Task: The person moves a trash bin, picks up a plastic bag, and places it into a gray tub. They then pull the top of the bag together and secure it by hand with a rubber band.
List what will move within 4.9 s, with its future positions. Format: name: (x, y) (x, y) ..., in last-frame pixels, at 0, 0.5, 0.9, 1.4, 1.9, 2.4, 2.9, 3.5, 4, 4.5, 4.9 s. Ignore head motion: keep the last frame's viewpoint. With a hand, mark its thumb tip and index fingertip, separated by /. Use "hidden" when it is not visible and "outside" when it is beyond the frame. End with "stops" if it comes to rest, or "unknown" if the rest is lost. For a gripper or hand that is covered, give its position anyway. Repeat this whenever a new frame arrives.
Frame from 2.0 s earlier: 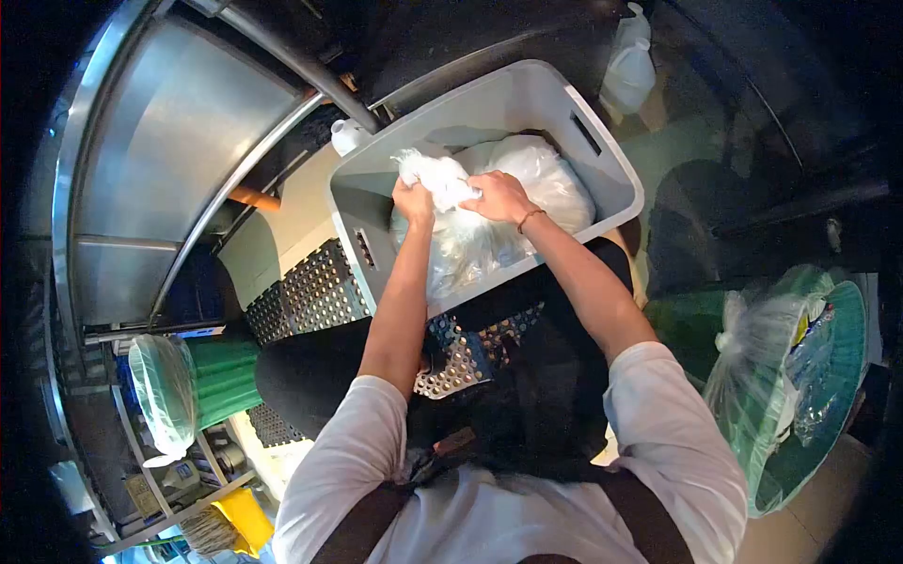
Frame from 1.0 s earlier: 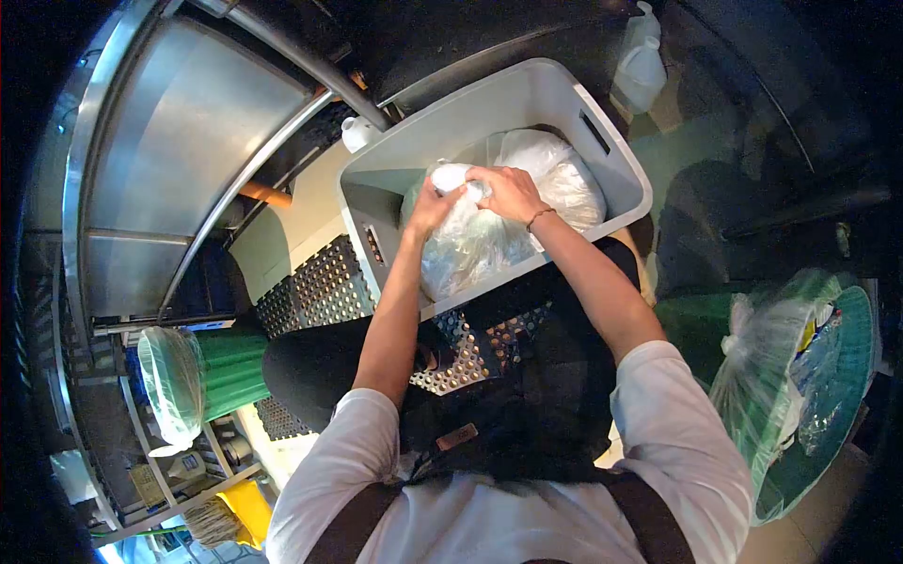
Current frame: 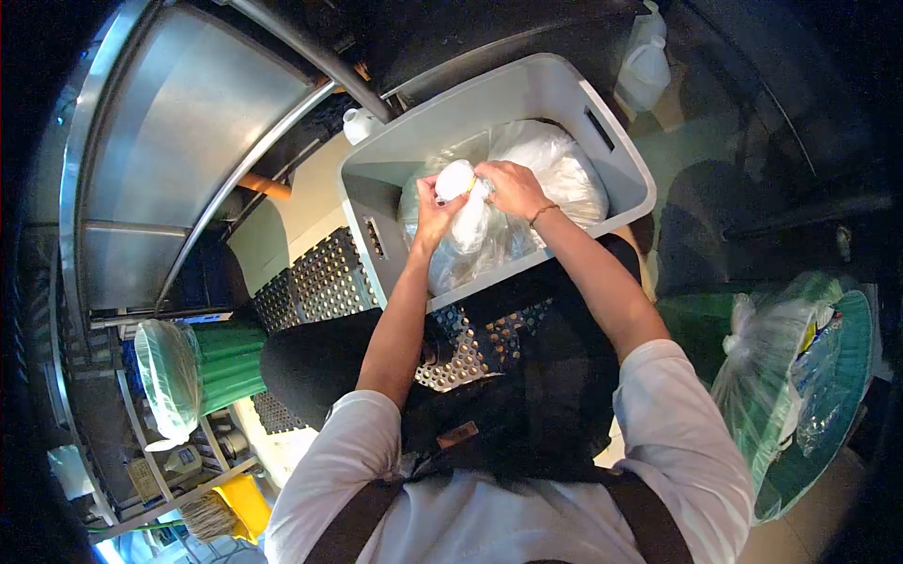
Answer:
yellow rubber band: (467, 189) (482, 206) (485, 217) (488, 219) (474, 188) (470, 184) (474, 166) stops
left hand: (464, 190)/(443, 178) (470, 205)/(470, 195) (477, 229)/(474, 202) (482, 216)/(479, 206) (469, 205)/(455, 168) (459, 183)/(450, 159) (463, 164)/(457, 162) (465, 175)/(463, 173) (460, 177)/(458, 177) stops
right hand: (488, 192)/(479, 173) (495, 195)/(484, 187) (496, 196)/(489, 190) (500, 198)/(485, 191) (486, 193)/(490, 180) (473, 209)/(477, 171) (477, 189)/(487, 171) (478, 189)/(485, 172) stops

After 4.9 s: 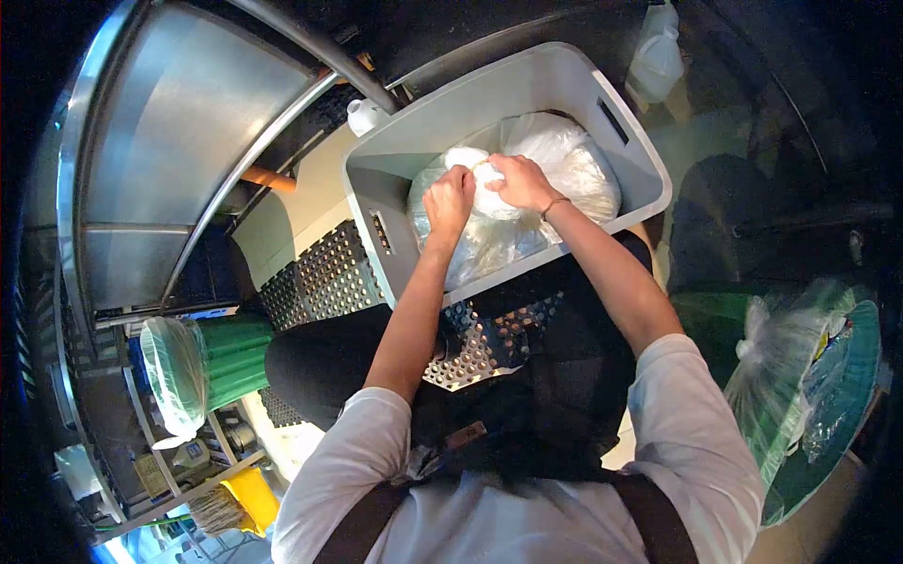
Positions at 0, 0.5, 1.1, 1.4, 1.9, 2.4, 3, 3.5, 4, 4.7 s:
left hand: (469, 175)/(465, 174) (463, 175)/(454, 174) (476, 182)/(472, 178) (476, 177)/(472, 169) (469, 178)/(464, 178) (467, 173)/(462, 174) (461, 177)/(457, 175) (473, 177)/(453, 155) (485, 180)/(455, 171) (472, 188)/(460, 178)
right hand: (487, 184)/(490, 163) (491, 185)/(492, 165) (493, 183)/(490, 160) (493, 180)/(492, 161) (492, 185)/(488, 165) (493, 184)/(488, 165) (494, 184)/(491, 164) (496, 186)/(484, 164) (494, 178)/(485, 165) (495, 202)/(490, 163)

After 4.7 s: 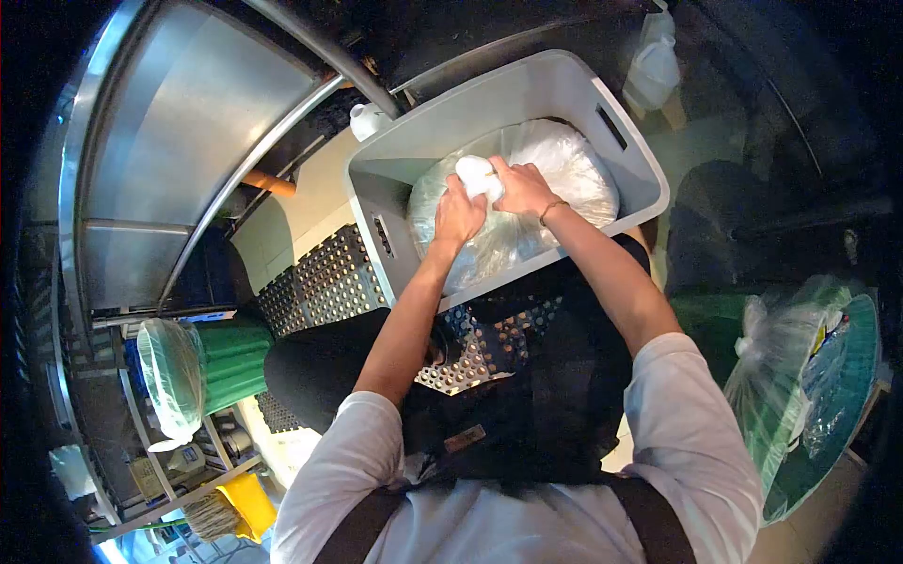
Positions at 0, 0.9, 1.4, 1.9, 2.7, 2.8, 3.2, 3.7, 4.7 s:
yellow rubber band: hidden hidden hidden hidden (449, 206) (448, 212) (463, 216) (465, 219) (470, 224)
left hand: (474, 192)/(462, 182) (472, 235)/(481, 240) (455, 258)/(450, 257) (436, 196)/(448, 192) (446, 217)/(438, 226) (444, 221)/(444, 232) (454, 245)/(452, 259) (432, 234)/(420, 238) (465, 241)/(458, 255)
right hand: (496, 207)/(492, 167) (474, 198)/(471, 186) (470, 196)/(465, 180) (469, 198)/(462, 167) (474, 195)/(463, 172) (470, 197)/(460, 172) (463, 190)/(457, 179) (475, 184)/(465, 164) (463, 189)/(451, 174)

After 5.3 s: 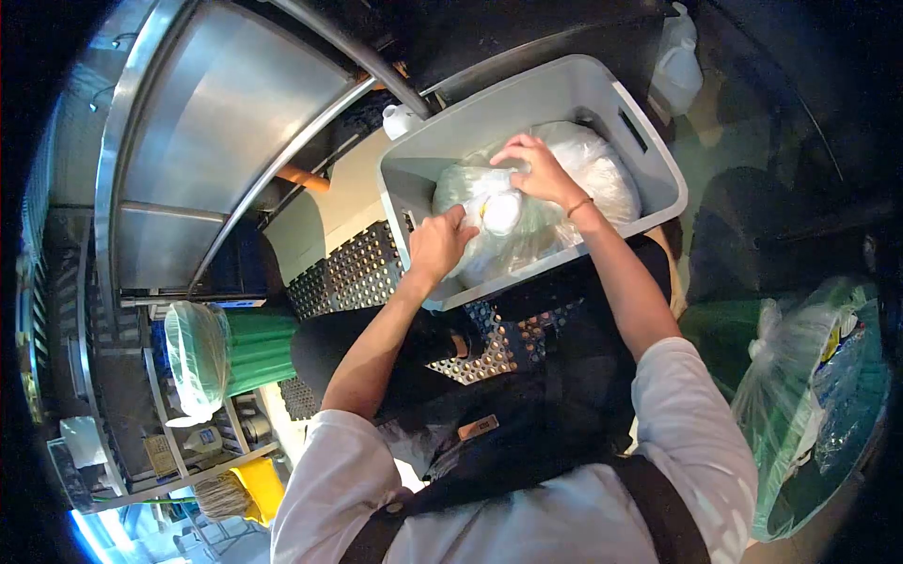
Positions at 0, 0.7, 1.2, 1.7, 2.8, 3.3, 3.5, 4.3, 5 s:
yellow rubber band: (481, 210) (479, 204) (490, 201) (495, 202) (485, 194) (484, 190) (483, 189) (481, 183) (485, 189)
left hand: (476, 229)/(457, 227) (474, 211)/(458, 220) (504, 210)/(465, 181) (489, 206)/(466, 186) (491, 196)/(457, 169) (504, 202)/(467, 172) (503, 196)/(468, 168) (480, 186)/(457, 173) (485, 187)/(459, 176)
right hand: (509, 173)/(495, 155) (492, 231)/(502, 197) (491, 213)/(500, 197) (501, 204)/(505, 201) (489, 172)/(501, 177) (493, 167)/(502, 177) (496, 166)/(505, 178) (500, 186)/(500, 184) (499, 195)/(501, 192)

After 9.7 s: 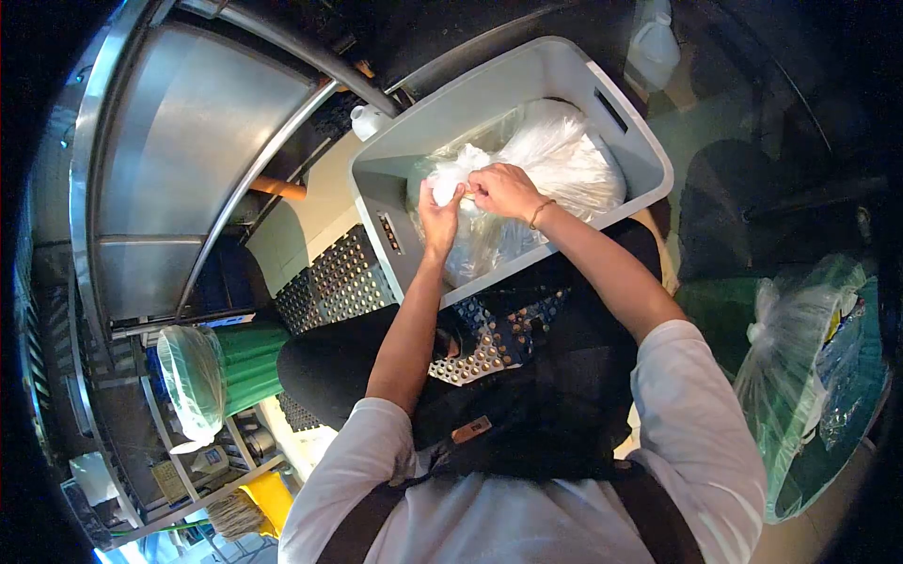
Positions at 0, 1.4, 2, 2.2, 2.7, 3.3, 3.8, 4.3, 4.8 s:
left hand: (462, 184)/(448, 173) (462, 185)/(449, 181) (472, 186)/(447, 171) (470, 184)/(444, 171) (459, 179)/(445, 170) (466, 184)/(452, 174) (468, 191)/(457, 176) (466, 182)/(455, 174) (480, 191)/(459, 170)

